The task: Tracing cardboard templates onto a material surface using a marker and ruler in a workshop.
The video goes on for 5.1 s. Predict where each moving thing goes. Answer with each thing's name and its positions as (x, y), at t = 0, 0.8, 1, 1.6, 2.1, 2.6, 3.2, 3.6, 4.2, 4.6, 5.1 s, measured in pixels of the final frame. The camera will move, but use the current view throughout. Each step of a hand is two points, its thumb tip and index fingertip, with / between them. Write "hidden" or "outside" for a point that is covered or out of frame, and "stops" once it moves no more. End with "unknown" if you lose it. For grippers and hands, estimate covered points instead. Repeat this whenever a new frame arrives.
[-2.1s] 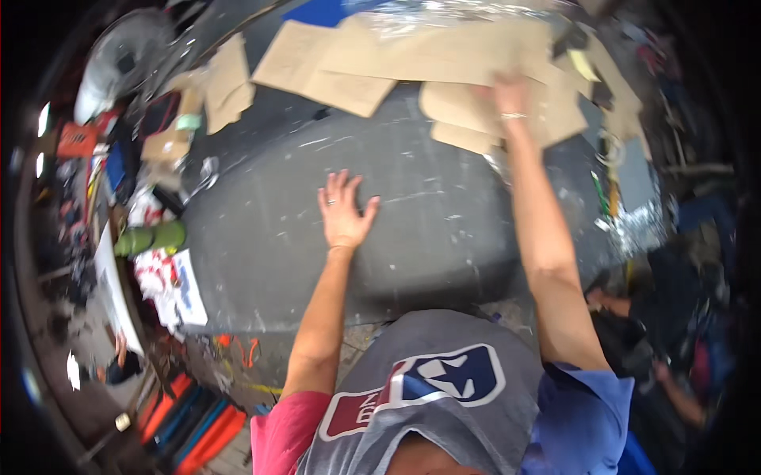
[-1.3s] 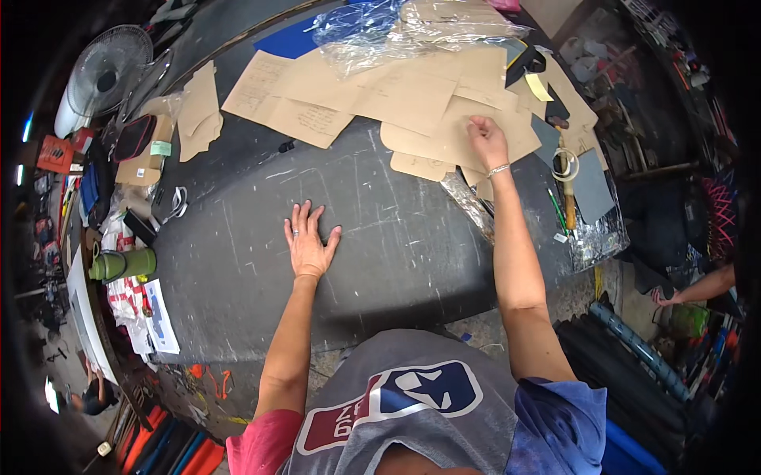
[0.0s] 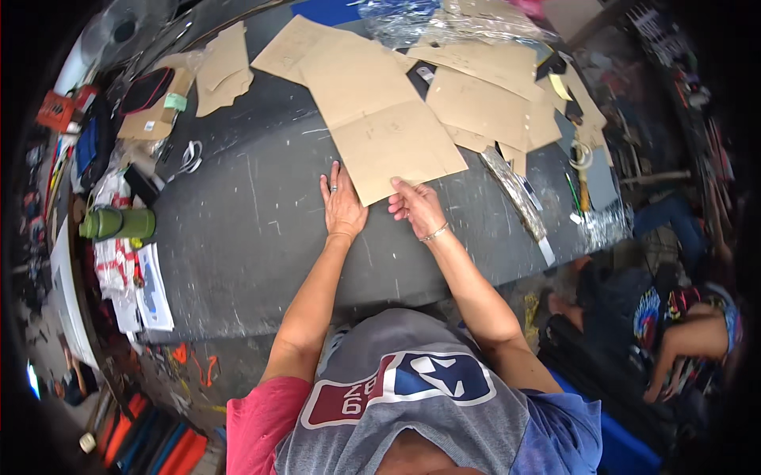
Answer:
large creased rectangular cardboard sheet: (380, 119) (347, 203) (326, 217) (294, 281) (257, 281) (207, 298) (189, 308) (192, 307) (190, 308) (191, 302) (203, 293)
green pencil: (573, 196) (573, 196) (573, 196) hidden hidden hidden (203, 325) (204, 315) (205, 318) (207, 338) (210, 348)
left hand: (370, 188)/(357, 164) (309, 231)/(307, 202) (294, 248)/(293, 222) (280, 307)/(268, 283) (236, 300)/(226, 276) (168, 272)/(160, 248) (163, 288)/(162, 276) (160, 284)/(160, 274) (160, 285)/(161, 277) (158, 286)/(161, 280) (161, 277)/(163, 267)
right hand: (401, 179)/(397, 191) (507, 243)/(500, 243) (555, 213)/(552, 212) (572, 174)/(578, 168) (534, 160)/(534, 159) (238, 315)/(242, 308) (214, 321)/(220, 318) (215, 318)/(222, 306) (213, 315)/(223, 306) (214, 325)/(220, 326) (213, 334)/(220, 331)

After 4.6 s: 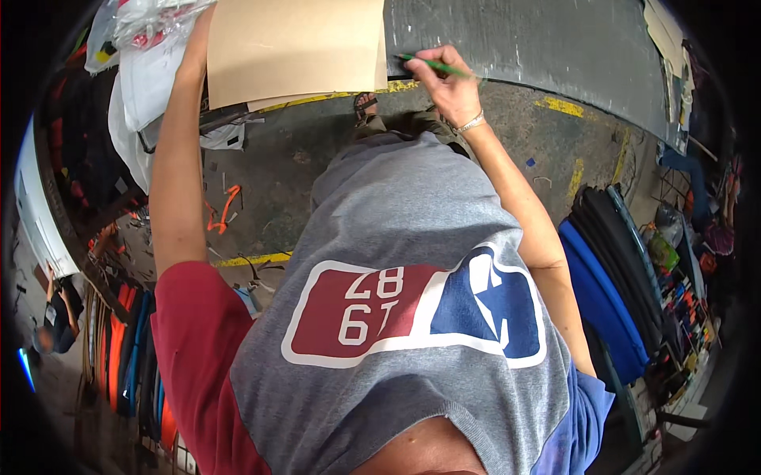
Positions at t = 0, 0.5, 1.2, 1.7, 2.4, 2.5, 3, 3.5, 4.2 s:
large creased rectangular cardboard sheet: (297, 50) (293, 54) (350, 50) (440, 36) (430, 44) (416, 42) (424, 40) (415, 39) outside
green pencil: (438, 65) (439, 85) (490, 78) (522, 83) (501, 81) (490, 75) (501, 81) (475, 76) (470, 68)
left hand: (255, 5)/(257, 2) (230, 20)/(233, 9) outside outside outside outside outside outside outside
right hand: (420, 56)/(420, 63) (398, 75)/(411, 74) (464, 69)/(454, 65) (485, 69)/(475, 74) (453, 71)/(456, 89) (442, 68)/(448, 85) (455, 71)/(456, 88) (445, 75)/(459, 70) (442, 81)/(447, 63)

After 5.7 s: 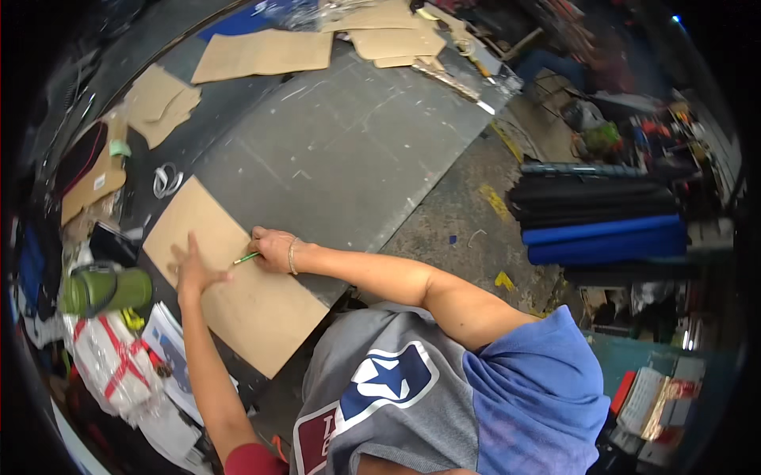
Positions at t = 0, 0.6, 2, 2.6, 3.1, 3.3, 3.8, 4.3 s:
green pencil: (246, 258) (438, 105) (438, 105) (438, 105) (438, 105) (438, 105) (438, 105) (452, 105)
plastic-wrapped metal bar weight: (446, 78) (446, 78) (256, 243) (208, 250) stops
left hand: (227, 284)/(187, 235) (224, 295)/(189, 237) (242, 272)/(205, 226) (221, 271)/(196, 238) (215, 275)/(189, 236) (208, 287)/(185, 256) (274, 280)/(259, 274) (306, 164)/(300, 155)
right hand: (262, 260)/(252, 254) (428, 106)/(427, 105) (269, 238)/(281, 230) (235, 235)/(245, 228) (394, 183)/(395, 186) (405, 158)/(405, 162) (448, 115)/(451, 112) (453, 129)/(453, 125)

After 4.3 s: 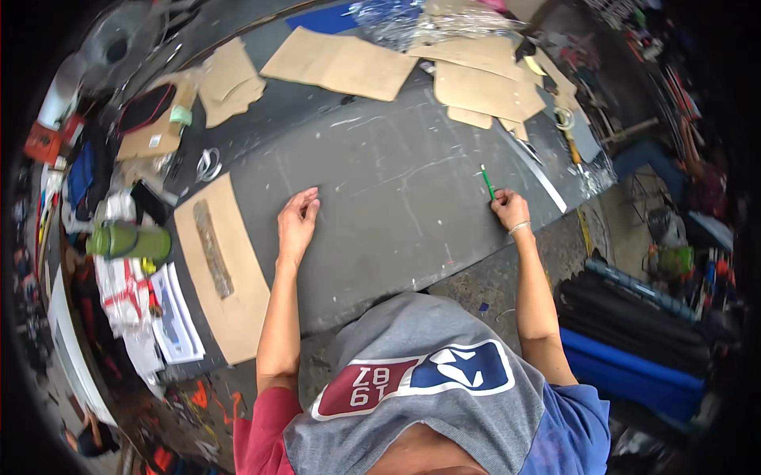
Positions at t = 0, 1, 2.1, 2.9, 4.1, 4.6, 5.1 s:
green pencil: (487, 183) (556, 111) (571, 51) (613, 115) (586, 113) (582, 105) (576, 118)
cardboard sheet with handwritten notes: (339, 64) (336, 59) (438, 85) (440, 85) (434, 84) stops
U-shaped cardboard template: hidden hidden (517, 142) (517, 142) (517, 142) (517, 145) (529, 163)
wide cardboard template with curved corner: (556, 78) (556, 78) (545, 60) (561, 102) (568, 104) stops
rounded rectangular cardboard template: (476, 91) (476, 91) (476, 91) (476, 91) (526, 108) stops
left hand: (317, 202)/(315, 190) (360, 86)/(351, 88) (447, 134)/(459, 112) (445, 125)/(457, 106) (425, 125)/(428, 108) (518, 156)/(505, 143) (519, 175)/(519, 177)
right hand: (498, 202)/(502, 196) (528, 133)/(521, 131) (559, 62)/(562, 64) (596, 128)/(604, 129) (562, 127)/(561, 127) (554, 121)/(550, 127) (550, 136)/(546, 134)

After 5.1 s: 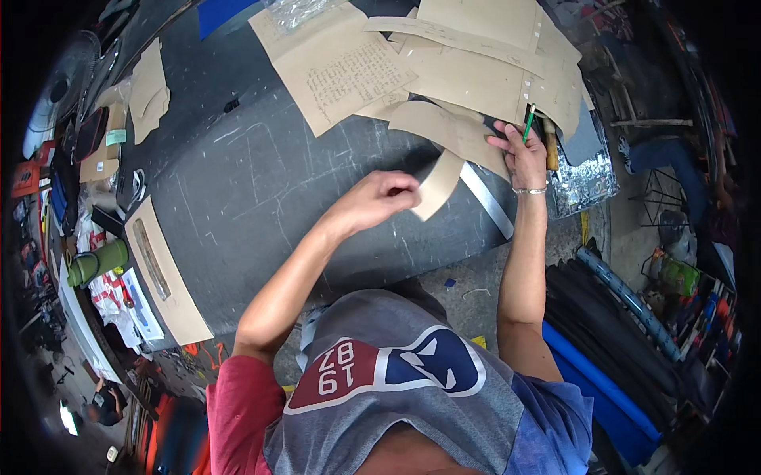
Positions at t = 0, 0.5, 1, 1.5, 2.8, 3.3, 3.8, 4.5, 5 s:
green pencil: (528, 125) (520, 150) (270, 267) (357, 268) (229, 248) (222, 294) stops
U-shaped cardboard template: (440, 184) (330, 214) (251, 298) (241, 315) (215, 246) (201, 271) (201, 263) (197, 264) (196, 267)
left hand: (420, 200)/(426, 199) (255, 236)/(250, 221) (223, 275)/(219, 269) (168, 242)/(165, 231) (184, 196)/(178, 184) (169, 203)/(171, 190) (176, 196)/(172, 183) (176, 198)/(168, 184) (181, 202)/(168, 188)
right hand: (514, 126)/(509, 122) (502, 149)/(513, 141) (275, 293)/(270, 260) (321, 249)/(350, 222) (229, 265)/(242, 252) (234, 304)/(227, 288) stops

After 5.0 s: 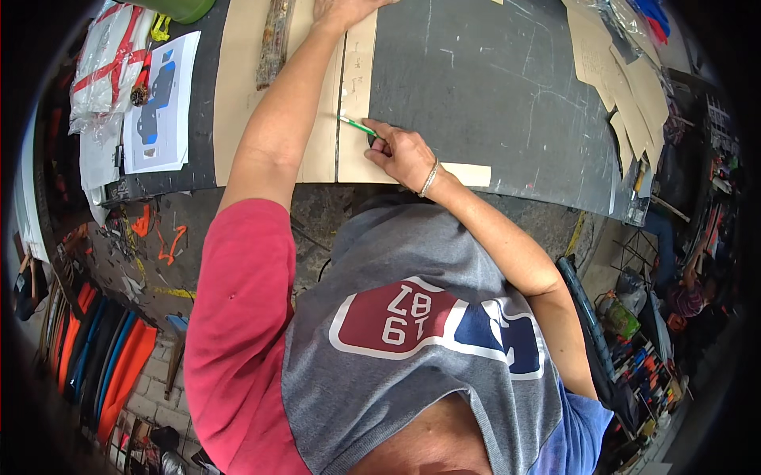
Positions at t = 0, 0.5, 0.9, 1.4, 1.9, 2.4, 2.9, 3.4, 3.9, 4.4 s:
green pencil: (358, 126) (357, 128) (355, 130) (356, 129) (354, 132) (349, 133) (353, 122) (619, 130) (639, 148) (671, 138)
U-shaped cardboard template: (358, 69) (356, 74) (354, 74) (355, 70) (354, 68) (353, 69) (347, 53) stops
right hand: (374, 152)/(369, 120) (375, 155)/(370, 125) (373, 155)/(367, 126) (373, 154)/(367, 123) (372, 154)/(367, 124) (372, 153)/(362, 125) (368, 137)/(358, 120) (613, 123)/(609, 122) (634, 142)/(631, 148) (666, 142)/(667, 144)

